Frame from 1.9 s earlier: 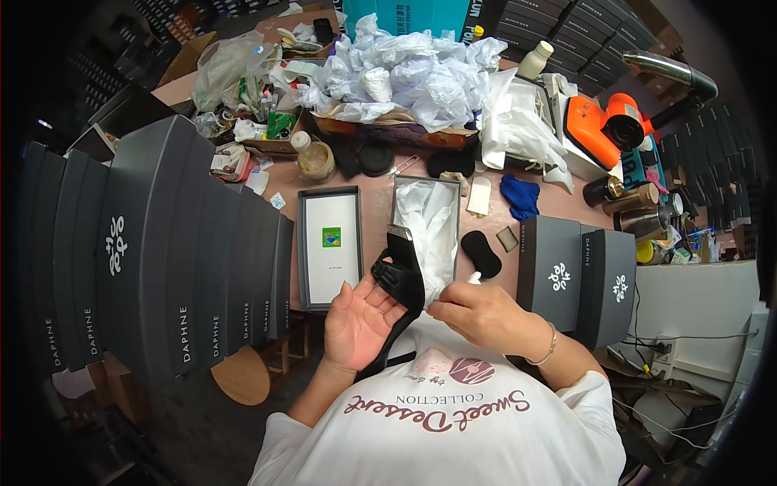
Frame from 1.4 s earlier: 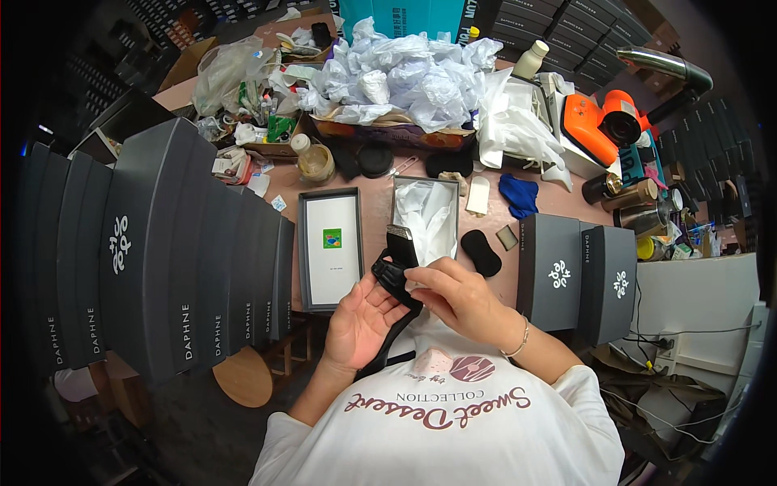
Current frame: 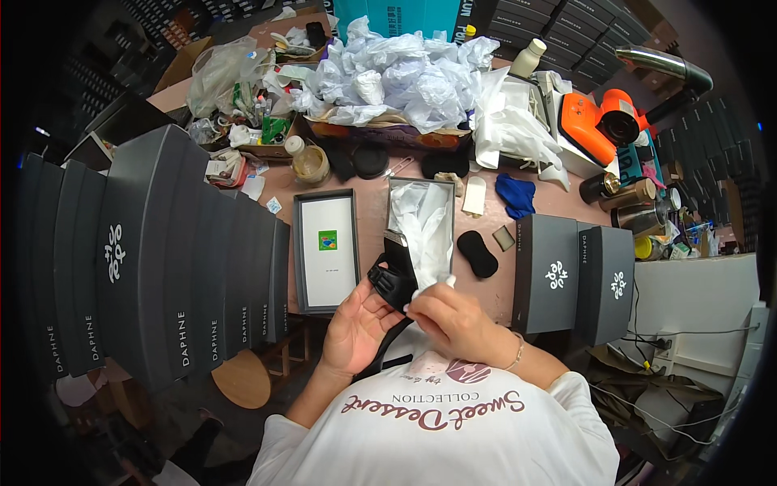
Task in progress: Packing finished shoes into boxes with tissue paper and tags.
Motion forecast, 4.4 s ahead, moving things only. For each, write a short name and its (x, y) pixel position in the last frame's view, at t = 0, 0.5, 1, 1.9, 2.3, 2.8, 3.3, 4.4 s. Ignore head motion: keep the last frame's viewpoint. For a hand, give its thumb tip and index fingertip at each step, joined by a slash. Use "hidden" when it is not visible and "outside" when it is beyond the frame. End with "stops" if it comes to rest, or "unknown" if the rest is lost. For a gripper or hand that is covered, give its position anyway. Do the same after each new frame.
black high-heeled sandal: (395, 286) (395, 286) (393, 283) (400, 249) (407, 243) (370, 253) (372, 231) (361, 261)
white tissue shoe bag: (425, 243) (423, 238) (422, 235) (419, 222) stops
left hand: (353, 289)/(383, 265) (344, 285)/(381, 262) (341, 283)/(381, 260) (422, 292)/(419, 234) (415, 297)/(405, 278) (363, 219)/(376, 203) (391, 228)/(388, 205) (375, 261)/(387, 252)
right hand: (415, 313)/(413, 304) (430, 274)/(433, 267) (426, 285)/(422, 277) (449, 238)/(433, 221) (463, 266)/(459, 269) (417, 326)/(416, 296) (425, 313)/(428, 304) (424, 143)/(426, 138)

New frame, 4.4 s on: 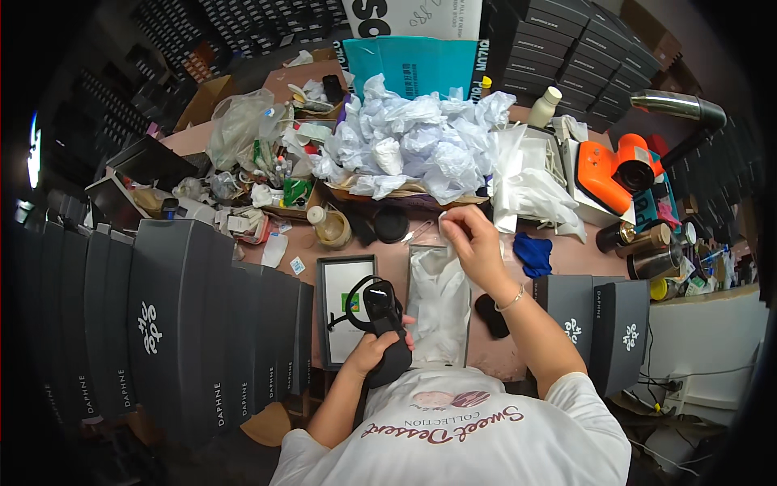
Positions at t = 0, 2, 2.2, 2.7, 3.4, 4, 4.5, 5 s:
black high-heeled sandal: (385, 330) (365, 304) (365, 304) (394, 317) (407, 328) (416, 378) (396, 357) (389, 343)
black oval sponge: (490, 316) (379, 219) (381, 225) (400, 320) (422, 309) (443, 374) (461, 317) (402, 335)
left hand: (398, 332)/(410, 322) (348, 285)/(368, 272) (343, 284)/(364, 271) (374, 291)/(399, 283) (383, 322)/(414, 297) (443, 367)/(445, 367) (418, 353)/(422, 354) (380, 330)/(414, 303)
right hand: (445, 225)/(448, 220) (394, 228)/(383, 210) (401, 229)/(392, 212) (406, 332)/(405, 324) (409, 314)/(413, 301) (468, 361)/(446, 359) (476, 310)/(458, 295) (404, 356)/(389, 336)

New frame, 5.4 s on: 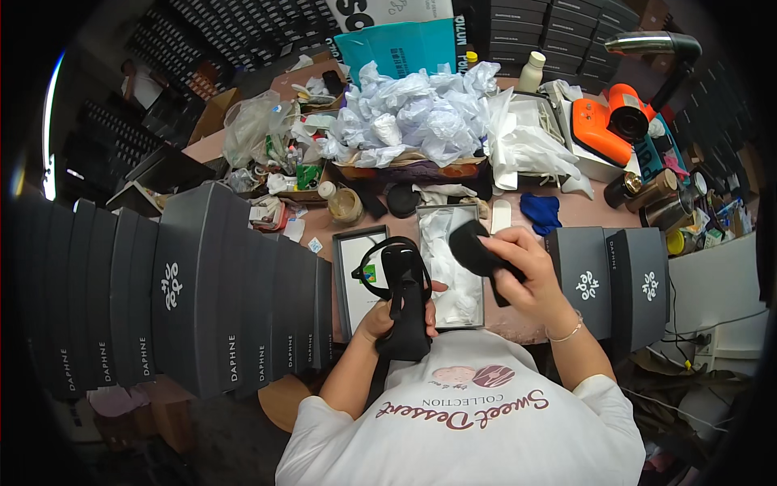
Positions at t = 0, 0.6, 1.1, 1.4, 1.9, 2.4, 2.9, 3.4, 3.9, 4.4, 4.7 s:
black high-heeled sandal: (403, 301) (419, 298) (427, 297) (442, 290) (451, 296) (450, 297) (447, 296) (432, 288) (431, 343) (430, 348) (401, 338)
black oval sponge: (481, 255) (486, 256) (491, 292) (501, 292) (506, 300) (509, 299) (531, 278) (488, 299) (510, 294) (506, 306) (507, 317)
left hand: (397, 297)/(439, 286) (423, 316)/(429, 294) (441, 303)/(460, 272) (429, 316)/(442, 290) (437, 341)/(446, 338) (450, 338)/(459, 316) (424, 322)/(431, 311) (383, 268)/(400, 264) (448, 313)/(449, 307) (435, 313)/(441, 304) (396, 300)/(399, 288)
right hand: (502, 270)/(483, 240) (488, 263)/(478, 239) (479, 303)/(477, 278) (491, 303)/(487, 279) (496, 308)/(494, 289) (499, 302)/(503, 284) (516, 280)/(526, 261) (477, 321)/(474, 279) (509, 295)/(508, 273) (513, 325)/(501, 311) (514, 320)/(504, 313)

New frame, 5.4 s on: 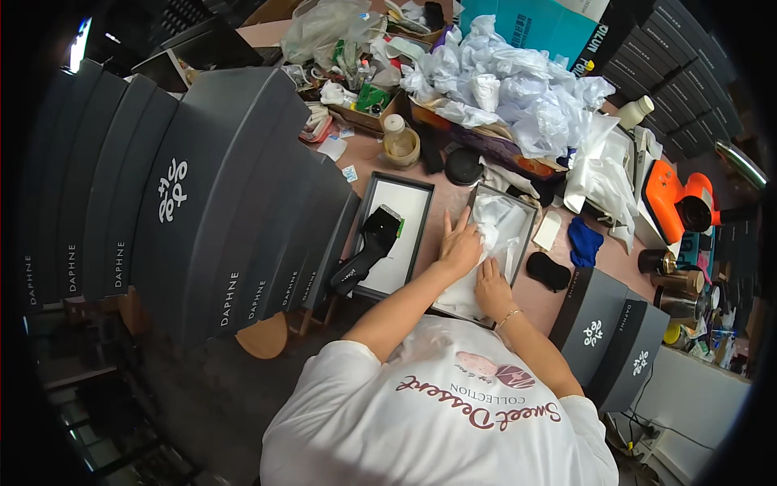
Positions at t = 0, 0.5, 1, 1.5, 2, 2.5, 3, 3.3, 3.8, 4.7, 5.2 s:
black high-heeled sandal: hidden hidden (463, 232) (466, 237) (529, 281) (572, 261) (555, 276) (504, 268) (465, 241) (450, 253) (465, 264)
black oval sponge: (548, 271) (548, 271) (548, 271) (548, 271) (548, 271) (548, 271) (548, 271) (548, 271) (543, 259) (482, 299) (493, 251)
white tissue shoe bag: hidden hidden (461, 238) (459, 292) (487, 307) (500, 234) (514, 238) stops
left hand: (479, 248)/(476, 238) (474, 254)/(478, 238) (447, 281)/(445, 237) (445, 307)/(449, 272) (435, 336)/(450, 287) (462, 277)/(468, 276) (462, 246)/(469, 229) (484, 251)/(511, 280) (451, 222)/(467, 223) (424, 224)/(450, 220) (443, 259)/(483, 254)
right hand: (478, 283)/(482, 267) (481, 285)/(483, 272) (496, 256)/(488, 246) (489, 342)/(486, 327) (526, 284)/(524, 274) (621, 258)/(618, 255) (607, 265)/(606, 260) (566, 230)/(575, 198) (538, 271)/(548, 257) (484, 309)/(481, 295) (474, 279)/(477, 262)

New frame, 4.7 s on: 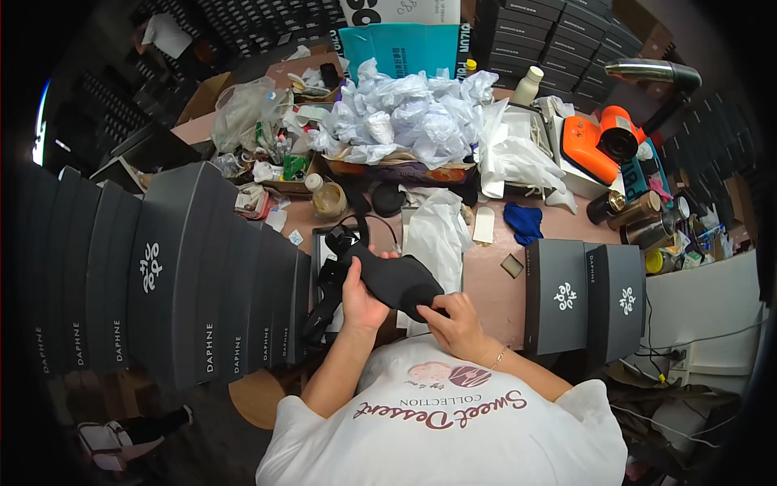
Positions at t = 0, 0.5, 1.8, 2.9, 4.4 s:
black high-heeled sandal: (386, 273) (401, 278) (368, 288) (383, 305) (351, 262)
black oval sponge: (421, 300) (413, 256) (373, 195) (379, 284) (384, 301)
left hand: (354, 257)/(376, 245) (378, 279)/(416, 264) (364, 297)/(383, 269) (391, 308)/(397, 313) (306, 236)/(342, 237)
right hand: (432, 310)/(421, 297) (410, 286)/(407, 270) (391, 202)/(382, 185) (411, 296)/(388, 296) (394, 320)/(378, 299)

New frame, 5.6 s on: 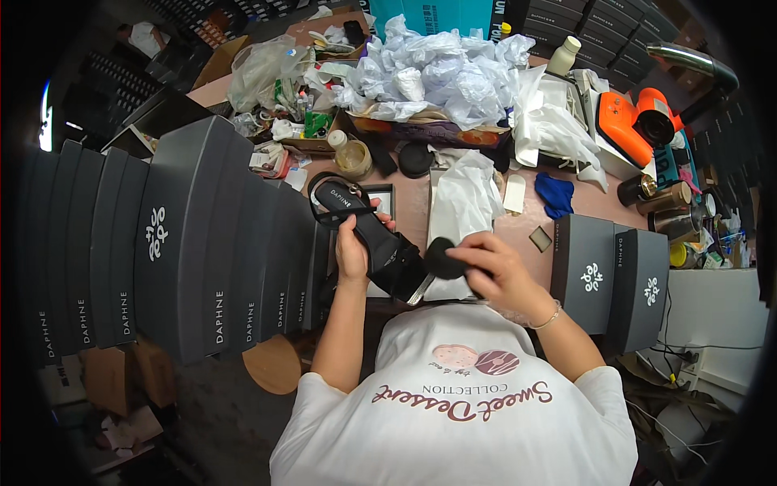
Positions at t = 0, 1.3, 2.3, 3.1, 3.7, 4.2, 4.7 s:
black high-heeled sandal: (374, 241) (403, 244) (440, 258) (452, 260) (435, 258) (366, 249) (370, 256)
black oval sponge: (446, 259) (452, 237) (509, 231) stops
white tissue shoe bag: (464, 209) (464, 209) (464, 209) (464, 209) (464, 209) (464, 222) (525, 207)
left hand: (351, 215)/(364, 195) (394, 218)/(412, 200) (429, 293)/(438, 283) (432, 285)/(439, 280) (429, 277)/(437, 257) (382, 247)/(374, 214) (374, 236)/(384, 231)
right hand: (470, 274)/(453, 254) (474, 250)/(455, 237) (446, 278)/(443, 268) (454, 282)/(449, 271) (447, 275)/(438, 270) (481, 274)/(470, 246) (554, 237)/(549, 219)

